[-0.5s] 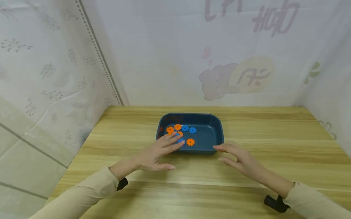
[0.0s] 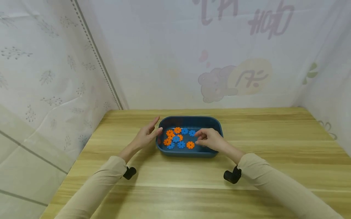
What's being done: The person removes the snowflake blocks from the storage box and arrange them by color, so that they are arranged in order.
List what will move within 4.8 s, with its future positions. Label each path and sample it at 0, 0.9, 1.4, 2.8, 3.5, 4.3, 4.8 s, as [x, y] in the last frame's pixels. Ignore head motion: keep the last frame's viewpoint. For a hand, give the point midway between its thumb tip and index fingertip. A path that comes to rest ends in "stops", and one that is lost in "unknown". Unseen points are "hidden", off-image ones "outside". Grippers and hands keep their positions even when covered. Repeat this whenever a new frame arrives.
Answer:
orange snowflake block: [190, 145] [190, 145] [194, 141] [242, 136] stops
right hand: [192, 141] [186, 146] [191, 141] [240, 136] [221, 128] [168, 139] [162, 142]

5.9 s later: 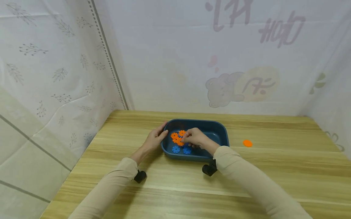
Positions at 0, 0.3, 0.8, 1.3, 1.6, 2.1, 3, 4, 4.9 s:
orange snowflake block: [180, 142] [194, 133] [242, 130] [260, 142] [261, 144] stops
right hand: [178, 142] [192, 134] [240, 131] [258, 142] [260, 145] [259, 145] [210, 130] [184, 143] [185, 144]

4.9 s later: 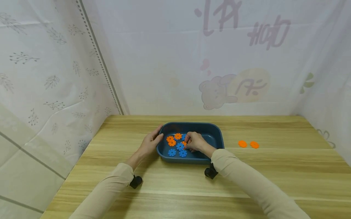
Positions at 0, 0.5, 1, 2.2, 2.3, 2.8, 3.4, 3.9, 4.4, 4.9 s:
orange snowflake block: [184, 144] [186, 142] [209, 129] [267, 145] stops
right hand: [181, 146] [184, 143] [208, 131] [266, 147] [266, 147] [266, 149] [255, 136] [199, 130] [177, 135] [175, 137]

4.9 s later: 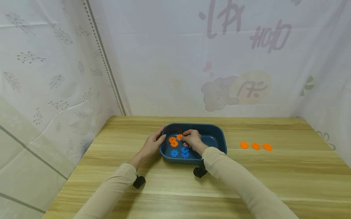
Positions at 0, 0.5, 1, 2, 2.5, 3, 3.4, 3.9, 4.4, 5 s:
orange snowflake block: [180, 137] [180, 138] [180, 138] [194, 133] [221, 128] [260, 132] [279, 141] [283, 145] stops
right hand: [177, 137] [177, 138] [178, 139] [192, 133] [219, 128] [258, 133] [277, 142] [280, 147] [281, 148] [282, 149]

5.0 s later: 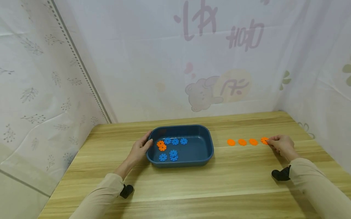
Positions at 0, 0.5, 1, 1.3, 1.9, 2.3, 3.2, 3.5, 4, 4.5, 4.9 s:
orange snowflake block: [160, 144] [160, 144] [160, 144] [160, 144] [160, 144] [160, 144] [160, 144] [160, 144] [160, 143] [163, 142] [170, 139]
right hand: [266, 143] [266, 142] [227, 130] [192, 133] [160, 141] [157, 142] [156, 143] [157, 144] [158, 144] [160, 142] [167, 140]

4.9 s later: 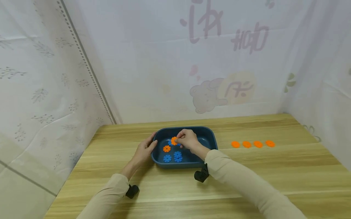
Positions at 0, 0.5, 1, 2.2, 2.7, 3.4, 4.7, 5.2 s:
orange snowflake block: [174, 141] [189, 136] [216, 132] [282, 140] [283, 142] hidden [282, 143] [282, 143]
right hand: [171, 141] [187, 136] [215, 133] [280, 141] [282, 144] unknown

